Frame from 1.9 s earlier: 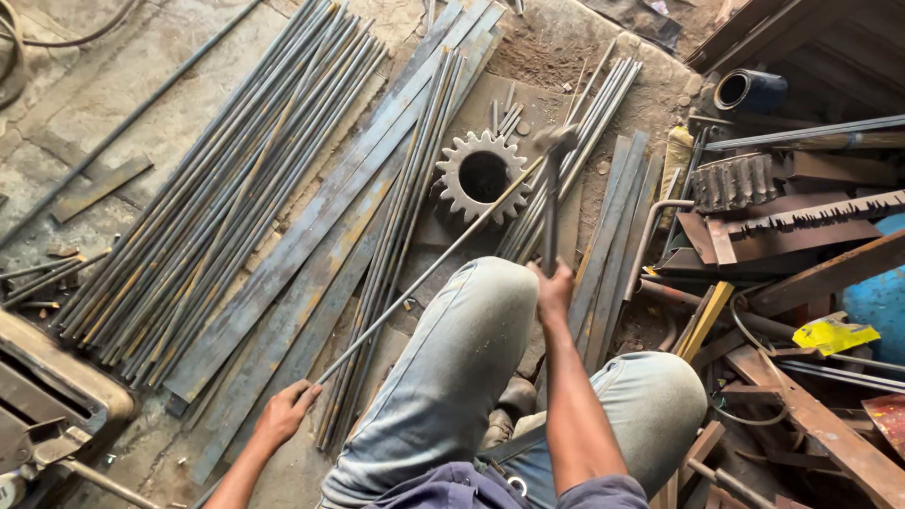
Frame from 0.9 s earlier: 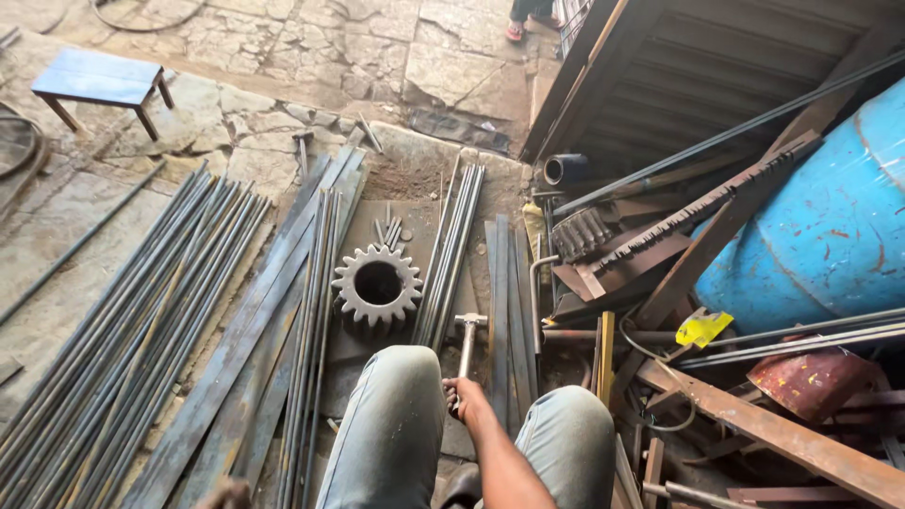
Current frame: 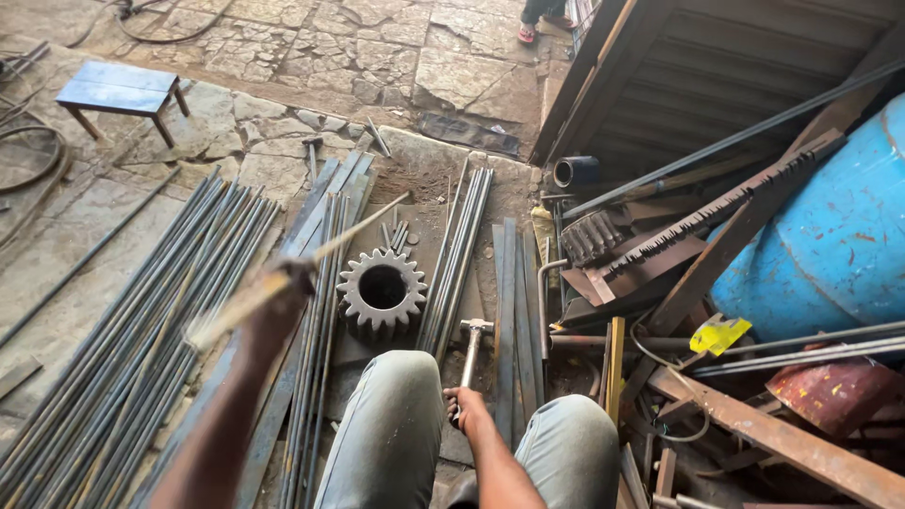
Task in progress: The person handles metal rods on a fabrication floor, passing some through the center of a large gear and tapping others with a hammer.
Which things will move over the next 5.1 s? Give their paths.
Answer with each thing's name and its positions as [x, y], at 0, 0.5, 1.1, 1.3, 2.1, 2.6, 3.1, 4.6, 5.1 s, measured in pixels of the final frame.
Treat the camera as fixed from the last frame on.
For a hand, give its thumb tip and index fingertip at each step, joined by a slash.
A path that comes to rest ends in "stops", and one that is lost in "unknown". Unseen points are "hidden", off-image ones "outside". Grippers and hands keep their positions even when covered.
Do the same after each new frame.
metal hammer: [471, 353] [478, 348] [478, 340] [478, 337] [425, 281] [446, 234] [425, 228] [435, 299] [438, 296]
thin round metal rod: [314, 257] [428, 293] [430, 265] [400, 288] [372, 340] [350, 384] [335, 422] [428, 254] [444, 240]
left hand: [304, 259]/[314, 260] [424, 321]/[443, 309] [430, 283]/[457, 285] [393, 295]/[411, 303] [304, 498]/outside outside outside [446, 315]/[482, 309] [465, 279]/[499, 298]
right hand: [442, 384]/[447, 387] [450, 379]/[455, 382] [455, 376]/[453, 387] [456, 377]/[454, 390] [439, 332]/[437, 341] [451, 305]/[442, 312] [448, 291]/[441, 307] [493, 354]/[483, 351] [489, 361]/[484, 340]

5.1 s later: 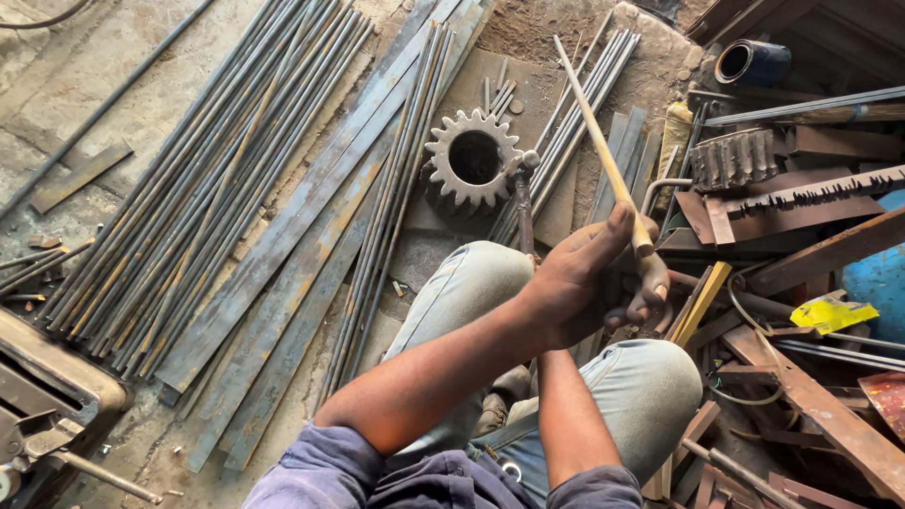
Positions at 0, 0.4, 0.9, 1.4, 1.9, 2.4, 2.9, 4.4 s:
metal hammer: [523, 202] [524, 204] [566, 166] [515, 198] [520, 214] [519, 205] [526, 210] [523, 223]
thin round metal rod: [601, 146] [572, 158] [480, 172] [462, 206] [494, 207] [603, 184] [483, 212] [470, 194]
left hand: [615, 207]/[652, 243] [549, 220]/[586, 249] [394, 296]/[393, 302] [376, 342]/[374, 341] [452, 284]/[459, 300] [596, 202]/[629, 230] [476, 233]/[478, 259] [436, 275]/[444, 268]
right hand: [559, 287]/[561, 263] [572, 269]/[564, 261] [557, 245]/[538, 262] [515, 253]/[518, 268] [517, 279]/[519, 274] [524, 276]/[521, 281] [534, 268]/[521, 281] [520, 280]/[531, 280]

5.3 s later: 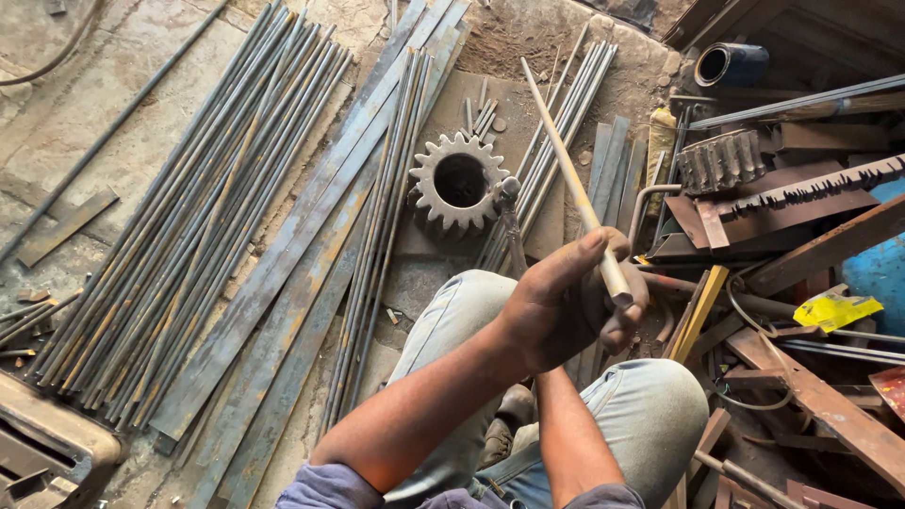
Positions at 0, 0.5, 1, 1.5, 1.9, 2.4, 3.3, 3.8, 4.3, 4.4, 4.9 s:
metal hammer: [513, 226] [496, 220] [518, 237] [535, 189] [511, 230] [518, 236] [517, 222] [523, 222] [513, 212] [494, 217] [605, 147]
thin round metal rod: [571, 178] [517, 200] [457, 207] [459, 227] [459, 232] [495, 224] [587, 203] [465, 198] [442, 245] [430, 263] [375, 330]
left hand: [586, 235]/[619, 258] [501, 260]/[529, 277] [391, 351]/[388, 353] [376, 388]/[368, 386] [367, 381]/[366, 384] [463, 287]/[481, 309] [591, 236]/[617, 263] [406, 303]/[404, 314] [343, 384]/[344, 401] [335, 398]/[338, 412] [270, 472]/[255, 481]
right hand: [513, 308]/[518, 313] [510, 308]/[513, 311] [508, 296]/[510, 298] [530, 256]/[523, 265] [517, 288]/[522, 294] [518, 292]/[521, 301] [518, 290]/[519, 298] [531, 274]/[518, 299] [518, 263]/[520, 285] [515, 266]/[514, 292] [562, 238]/[545, 250]

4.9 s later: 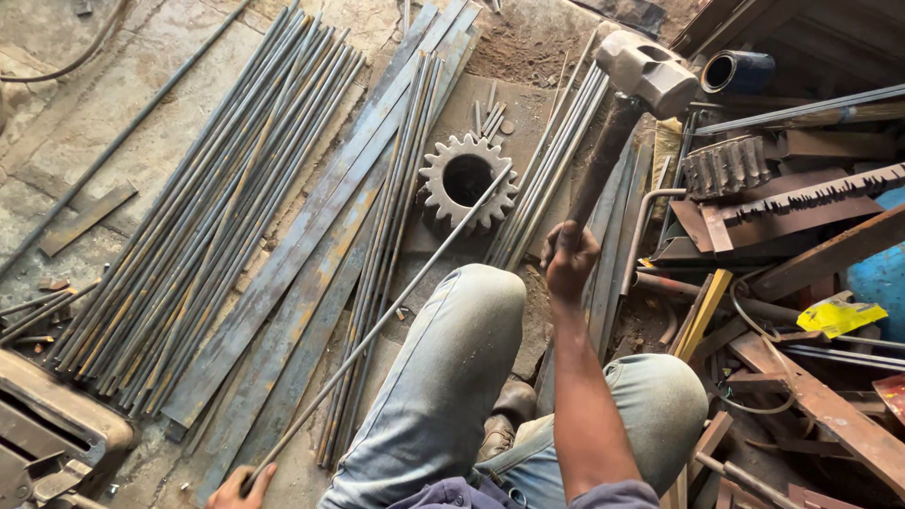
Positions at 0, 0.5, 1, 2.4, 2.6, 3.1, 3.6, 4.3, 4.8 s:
metal hammer: [611, 141] [547, 232] [552, 275] [544, 293] [544, 293] [544, 293] [544, 293] [544, 293] [543, 285]
thin round metal rod: [382, 322] [396, 310] [519, 188] hidden hidden hidden hidden hidden hidden
left hand: [276, 458]/[262, 466] [299, 439]/[284, 444] [423, 319]/[421, 308] [364, 203]/[376, 191] [413, 235]/[428, 223] [311, 276]/[324, 279] [353, 326]/[339, 324] [356, 331]/[336, 324] [352, 323]/[337, 327]
right hand: [567, 232]/[551, 244] [521, 273]/[526, 284] [529, 303]/[549, 294] [735, 444]/[616, 329] [729, 383]/[625, 306] [579, 283]/[573, 277] [621, 265]/[592, 232] [546, 282]/[540, 288] [494, 318]/[504, 311]

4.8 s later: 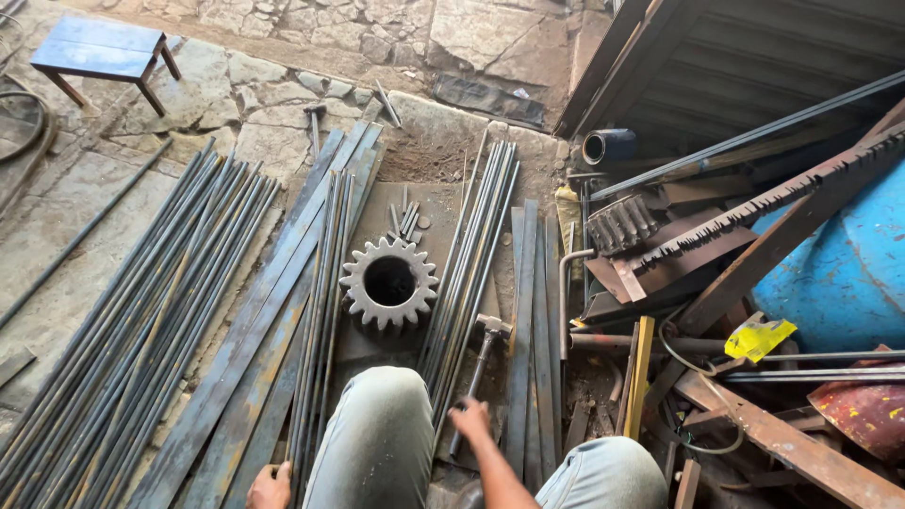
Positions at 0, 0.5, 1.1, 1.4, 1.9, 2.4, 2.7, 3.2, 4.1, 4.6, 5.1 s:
metal hammer: [481, 368] [487, 344] [501, 331] [500, 324] [498, 337] [514, 352] hidden hidden [419, 247] [374, 224] [419, 300]
thin round metal rod: hidden [304, 332] [295, 334] [309, 327] [401, 277] [479, 272] [489, 250] [449, 269] [396, 238] [399, 228] [403, 231]
left hand: [296, 447]/[280, 455] [306, 450]/[273, 462] [280, 450]/[273, 472] [285, 454]/[276, 471] [353, 391]/[356, 400] [478, 338]/[509, 319] [502, 304]/[529, 315] [434, 332]/[460, 339] [296, 380]/[288, 388] [327, 372]/[317, 380] [336, 370]/[327, 376]
right hand: [446, 407]/[456, 397] [464, 355]/[469, 367] [503, 322]/[513, 341] [499, 321]/[512, 341] [499, 330]/[517, 356] [515, 339]/[522, 349] [531, 332]/[535, 333] [508, 353]/[509, 348] [451, 318]/[445, 317] [431, 304]/[431, 313] [453, 354]/[464, 371]

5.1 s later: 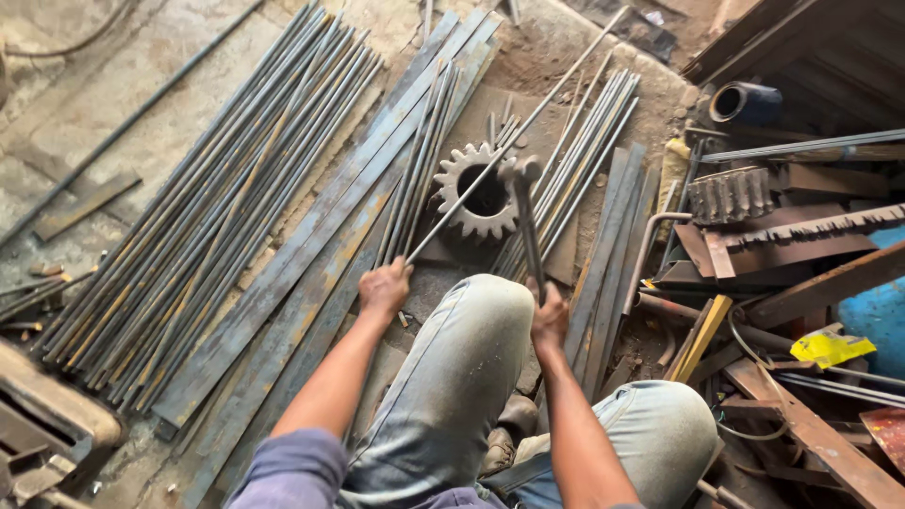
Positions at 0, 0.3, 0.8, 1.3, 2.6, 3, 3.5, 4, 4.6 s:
metal hammer: [526, 219] [508, 238] [501, 225] [503, 225] [502, 208] [497, 240] [497, 227] [493, 225] [494, 241]
thin round metal rod: [509, 143] [481, 182] [546, 184] [582, 161] [449, 195] [466, 250] [575, 224] [572, 211] [456, 186]
left hand: [410, 267]/[400, 271] [391, 307]/[387, 316] [528, 244]/[552, 268] [584, 206]/[613, 230] [374, 336]/[371, 349] [439, 311]/[442, 330] [567, 246]/[590, 254] [558, 221]/[591, 245] [374, 293]/[372, 300]
right hand: [530, 283]/[533, 302] [523, 309]/[529, 311] [521, 309]/[529, 310] [517, 315]/[525, 305] [508, 282]/[503, 299] [505, 316]/[511, 321] [512, 311]/[521, 306] [505, 312]/[511, 313] [501, 316]/[502, 325]

